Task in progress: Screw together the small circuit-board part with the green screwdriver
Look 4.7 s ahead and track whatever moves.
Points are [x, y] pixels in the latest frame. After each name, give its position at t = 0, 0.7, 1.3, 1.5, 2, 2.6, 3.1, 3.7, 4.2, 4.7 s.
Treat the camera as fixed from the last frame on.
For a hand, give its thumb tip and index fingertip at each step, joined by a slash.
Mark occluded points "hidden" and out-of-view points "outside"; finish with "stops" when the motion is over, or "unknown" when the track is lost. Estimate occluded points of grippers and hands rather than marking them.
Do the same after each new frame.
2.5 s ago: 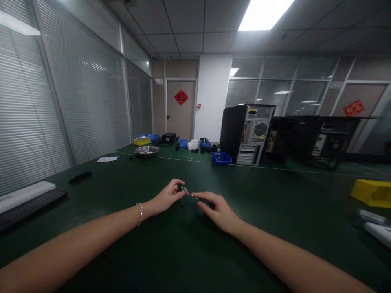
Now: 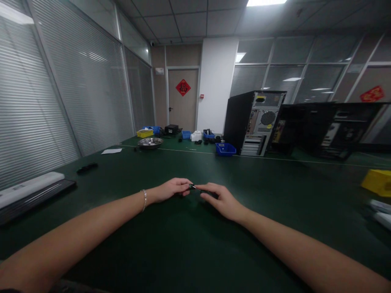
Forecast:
small black circuit-board part: [191, 187] [191, 185] [184, 176] [183, 177] [190, 181] [190, 183] [193, 186] [192, 191] [192, 202] [197, 193]
left hand: [191, 186]/[195, 190] [190, 185]/[194, 182] [187, 182]/[189, 175] [187, 179]/[190, 172] [189, 183]/[194, 176] [191, 188]/[196, 181] [191, 187]/[196, 185] [192, 189]/[197, 188] [195, 195]/[200, 200] [195, 198]/[202, 191]

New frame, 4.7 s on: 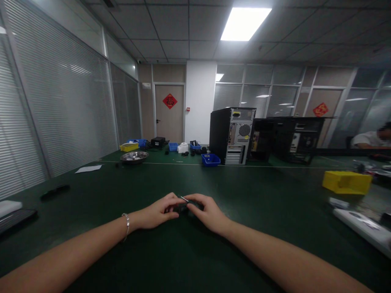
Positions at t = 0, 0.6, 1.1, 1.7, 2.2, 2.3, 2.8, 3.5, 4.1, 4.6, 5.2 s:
green screwdriver: [193, 203] [211, 183] [208, 188] [206, 191] [202, 192] [202, 192] [200, 194] stops
small black circuit-board part: [181, 208] [188, 203] [186, 201] [186, 201] [190, 201] [190, 201] [192, 202] [190, 202] [190, 202] [189, 200] [190, 198]
left hand: [179, 214]/[186, 206] [178, 212]/[182, 209] [191, 211]/[190, 196] [191, 210]/[192, 196] [191, 210]/[193, 198] [192, 209]/[194, 198] [192, 210]/[195, 198] [192, 211]/[193, 198] [193, 211]/[193, 199] [192, 209]/[193, 197] [192, 206]/[194, 194]
right hand: [189, 205]/[182, 200] [207, 184]/[205, 181] [206, 195]/[203, 189] [203, 196]/[201, 194] [195, 198]/[196, 195] [195, 198]/[196, 195] [194, 200]/[195, 198] [193, 201]/[194, 202] stops

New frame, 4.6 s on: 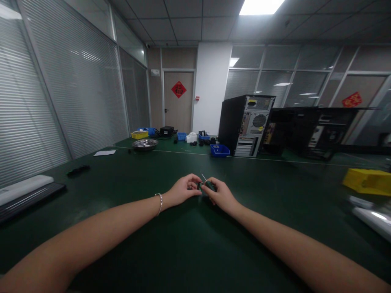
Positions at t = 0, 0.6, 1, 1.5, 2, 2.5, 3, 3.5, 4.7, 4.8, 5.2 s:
small black circuit-board part: [199, 186] [200, 185] [184, 165] [142, 157] [141, 156] [168, 162] [190, 179] [192, 182] stops
left hand: [202, 195]/[203, 184] [202, 192]/[204, 181] [182, 168]/[185, 161] [141, 156]/[143, 154] [143, 156]/[144, 154] [168, 164]/[169, 161] [190, 183]/[193, 177] [192, 185]/[195, 180] [189, 184]/[195, 182] stops
right hand: [202, 187]/[203, 188] [202, 185]/[204, 188] [203, 185]/[205, 189] [202, 187]/[204, 190] [202, 187]/[203, 190] [202, 188]/[201, 186] [206, 186]/[201, 179] [204, 191]/[197, 183] stops

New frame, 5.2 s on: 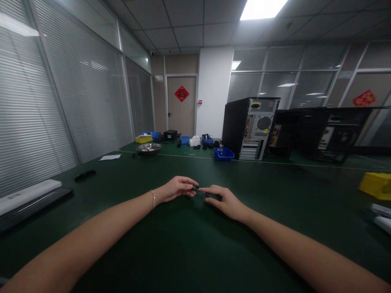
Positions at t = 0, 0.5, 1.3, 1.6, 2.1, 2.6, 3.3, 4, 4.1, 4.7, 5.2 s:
small black circuit-board part: [195, 189] [196, 189] [192, 182] [191, 182] [195, 180] [198, 184] [197, 186] [196, 187] [196, 187] [195, 186] [195, 196]
left hand: [194, 187]/[198, 185] [194, 188]/[198, 186] [193, 187]/[193, 179] [194, 188]/[193, 182] [194, 187]/[198, 183] [196, 187]/[200, 186] [196, 186]/[200, 190] [195, 185]/[201, 188] [195, 186]/[200, 190] [195, 182]/[196, 186] [201, 193]/[201, 194]

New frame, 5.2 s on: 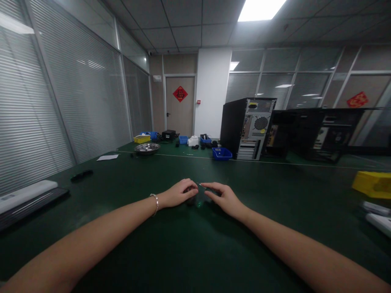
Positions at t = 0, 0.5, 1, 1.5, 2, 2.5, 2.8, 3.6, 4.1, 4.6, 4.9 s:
green screwdriver: [211, 190] [208, 195] [207, 199] [212, 188] [209, 188] [207, 189] [205, 189] [208, 189] [222, 181] [218, 184] [220, 184]
small black circuit-board part: [192, 195] [190, 195] [189, 191] [191, 192] [196, 194] [195, 194] [196, 193] [147, 162] [155, 164] [163, 165] [173, 167]
left hand: [198, 193]/[199, 193] [191, 206]/[198, 194] [192, 201]/[199, 190] [192, 199]/[200, 189] [195, 200]/[201, 190] [196, 201]/[202, 190] [197, 200]/[203, 191] [150, 163]/[152, 161] [155, 163]/[157, 165] [165, 167]/[166, 167] [175, 170]/[176, 171]
right hand: [207, 193]/[201, 185] [204, 203]/[201, 196] [203, 207]/[202, 205] [205, 192]/[204, 192] [200, 192]/[201, 192] [201, 194]/[201, 194] [200, 196]/[201, 194] [202, 193]/[202, 195] [216, 186]/[215, 182] [214, 190]/[212, 188] [214, 190]/[212, 187]

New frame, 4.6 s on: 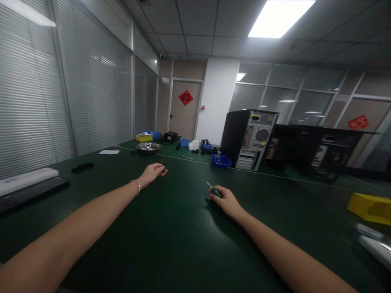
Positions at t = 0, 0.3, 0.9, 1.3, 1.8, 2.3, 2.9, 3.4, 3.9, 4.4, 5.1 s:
green screwdriver: [215, 191] [217, 191] [215, 192] [215, 193] [217, 192] [216, 192] [206, 188] [204, 194] stops
small black circuit-board part: [164, 166] [173, 169] [181, 176] [186, 181] [187, 183] [189, 186] [191, 190] [191, 193] [189, 189] stops
left hand: [166, 168]/[166, 169] [175, 172]/[175, 174] [183, 179]/[183, 181] [187, 184]/[188, 186] [189, 186]/[189, 188] [191, 189]/[192, 190] [190, 190]/[195, 189] [191, 195]/[195, 191] [190, 192]/[194, 187] [188, 190]/[193, 190] [188, 189]/[192, 185]
right hand: [211, 197]/[209, 194] [211, 196]/[210, 194] [209, 195]/[208, 193] [209, 197]/[208, 194] [211, 194]/[211, 192] [210, 195]/[209, 193] [202, 192]/[200, 183] [199, 194]/[195, 185] [199, 195]/[194, 188] [198, 198]/[191, 190] [198, 199]/[192, 191]

